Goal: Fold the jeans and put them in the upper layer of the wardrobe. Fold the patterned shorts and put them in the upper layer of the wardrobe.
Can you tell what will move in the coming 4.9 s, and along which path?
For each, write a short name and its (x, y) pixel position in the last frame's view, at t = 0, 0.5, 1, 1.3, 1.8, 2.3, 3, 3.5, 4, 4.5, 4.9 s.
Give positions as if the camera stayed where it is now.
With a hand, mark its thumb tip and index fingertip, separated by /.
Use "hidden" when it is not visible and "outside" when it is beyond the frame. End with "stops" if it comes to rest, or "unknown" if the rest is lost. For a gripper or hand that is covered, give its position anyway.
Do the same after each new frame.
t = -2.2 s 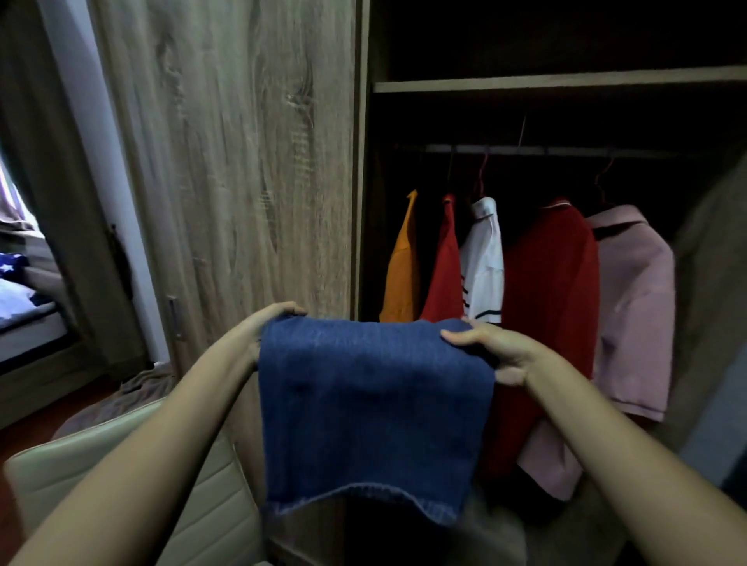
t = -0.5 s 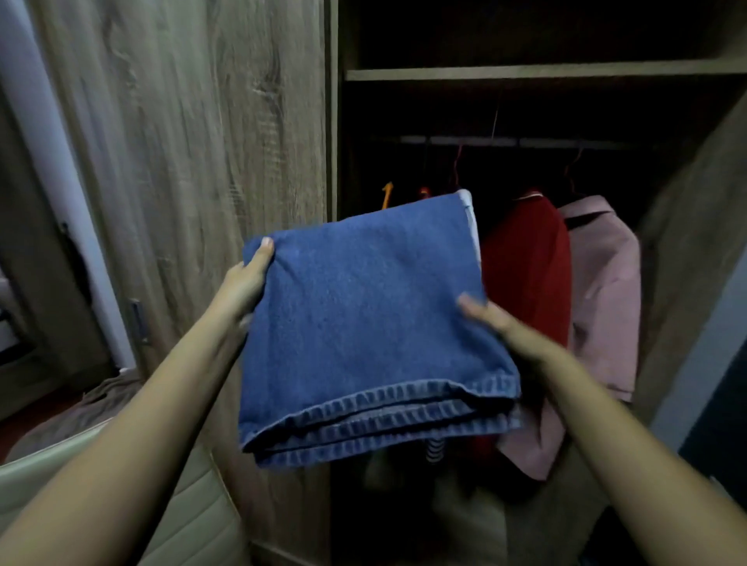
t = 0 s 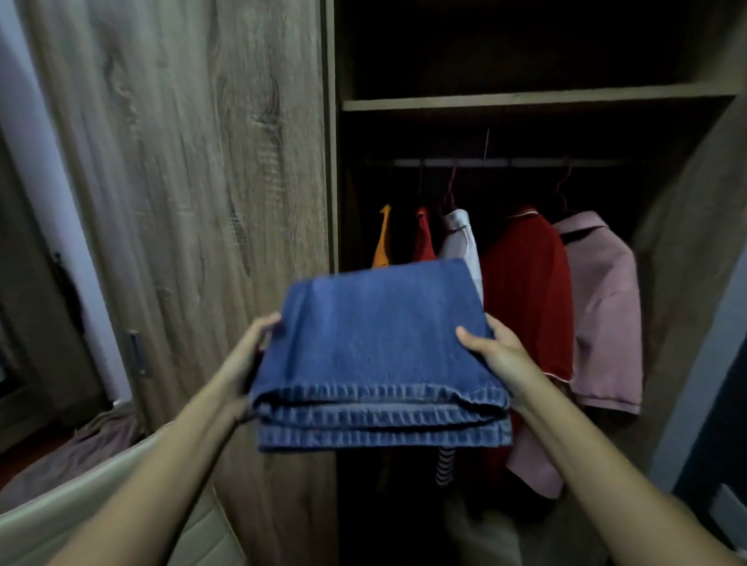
blue denim jeans: (379, 356) (431, 313) (574, 76) (567, 80) (575, 89) (587, 65) (617, 64) (622, 66) (653, 63) hidden hidden
left hand: (294, 319)/(315, 338) (368, 278)/(364, 265) (495, 57)/(477, 60) (515, 57)/(475, 41) (523, 151)/(541, 79) (502, 75)/(533, 49) (566, 82)/(590, 38) (583, 67)/(580, 40) (496, 143)/(476, 105) (258, 426)/(226, 401) outside
right hand: (452, 333)/(452, 318) (498, 309)/(546, 244) (671, 51)/outside (637, 54)/(699, 15) (601, 100)/(619, 59) (637, 75)/(612, 40) (685, 71)/(645, 38) (635, 85)/(647, 47) (528, 160)/(540, 120) (307, 402)/(306, 371) outside

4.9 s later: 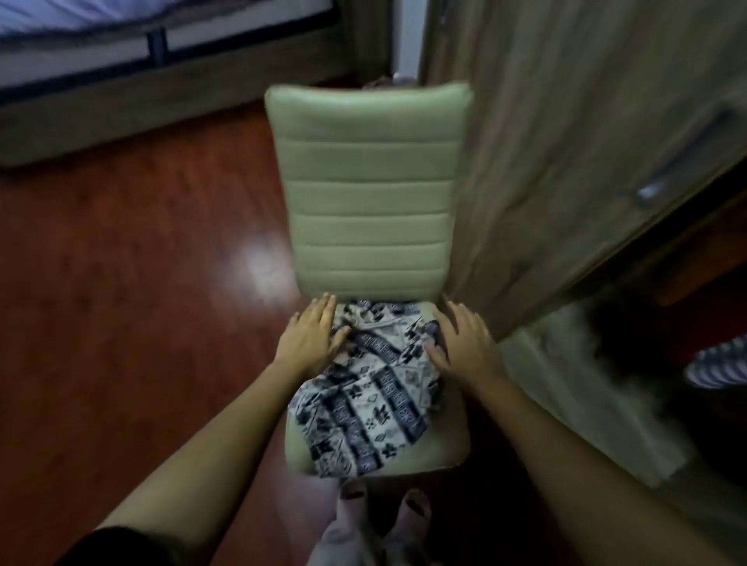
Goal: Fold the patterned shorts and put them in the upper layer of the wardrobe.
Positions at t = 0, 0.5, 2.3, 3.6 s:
elephant-patterned shorts: (371, 385) (371, 385) (524, 232) (533, 159)
left hand: (344, 329)/(330, 297) (274, 395)/(305, 373) outside outside
right hand: (419, 344)/(432, 328) (300, 447)/(310, 421) outside outside

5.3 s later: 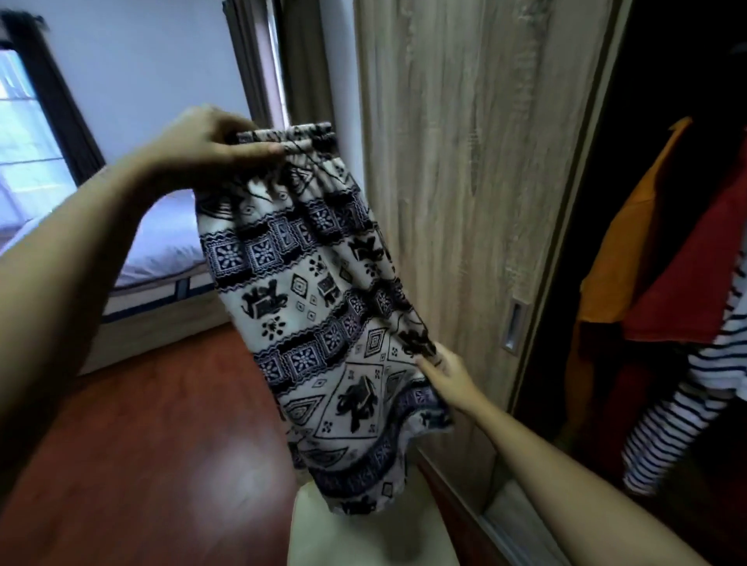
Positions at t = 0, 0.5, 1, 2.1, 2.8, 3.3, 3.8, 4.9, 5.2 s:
elephant-patterned shorts: hidden hidden (322, 550) (332, 556) (355, 554) (365, 559) (363, 559) (367, 558) (371, 558)

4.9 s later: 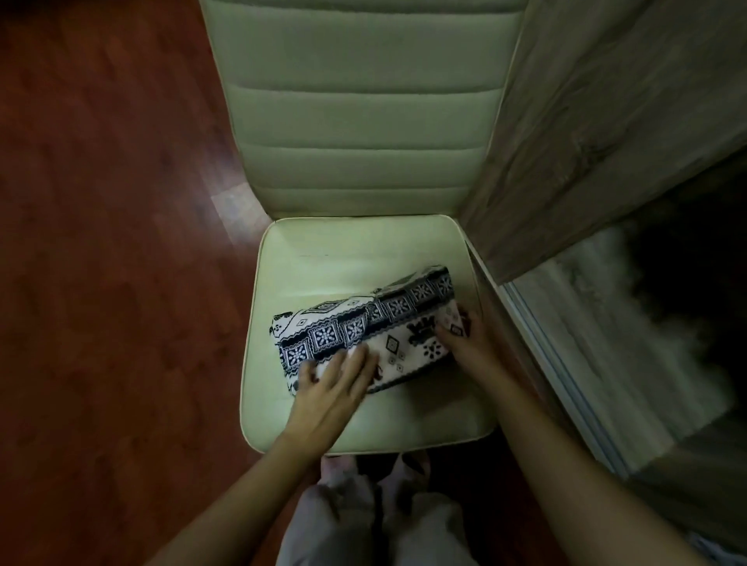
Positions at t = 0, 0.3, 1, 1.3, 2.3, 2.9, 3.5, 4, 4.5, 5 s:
elephant-patterned shorts: (368, 331) (373, 329) (377, 328) (381, 327) (378, 332) (382, 319) hidden hidden hidden hidden
left hand: (358, 386)/(371, 350) (326, 388)/(349, 331) (275, 268)/(270, 281) (288, 269)/(270, 257) (324, 330)/(270, 298) (331, 307)/(304, 303) unknown
right hand: (434, 328)/(445, 308) (440, 343)/(450, 323) (465, 285)/(461, 290) (467, 286)/(483, 278) (418, 337)/(475, 317) (428, 315)/(446, 304) unknown

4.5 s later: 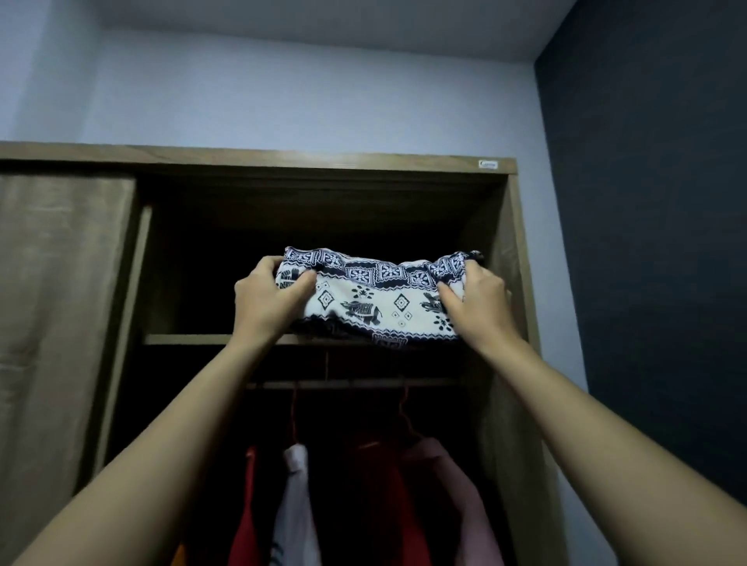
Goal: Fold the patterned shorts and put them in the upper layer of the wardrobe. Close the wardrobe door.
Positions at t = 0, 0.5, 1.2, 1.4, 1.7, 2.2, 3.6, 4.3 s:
elephant-patterned shorts: (376, 295) (396, 290) (400, 299) (415, 300) (415, 300) hidden hidden hidden
wooden sliding wardrobe door: (53, 350) (53, 350) (53, 350) (53, 350) (53, 350) outside outside outside
left hand: (310, 271)/(291, 261) (355, 272)/(332, 276) (365, 267)/(359, 252) (323, 329)/(315, 301) (189, 489)/(177, 445) outside outside outside
right hand: (442, 280)/(459, 282) (456, 278)/(466, 257) (434, 279)/(442, 269) (378, 342)/(388, 318) outside/(221, 563) outside outside outside

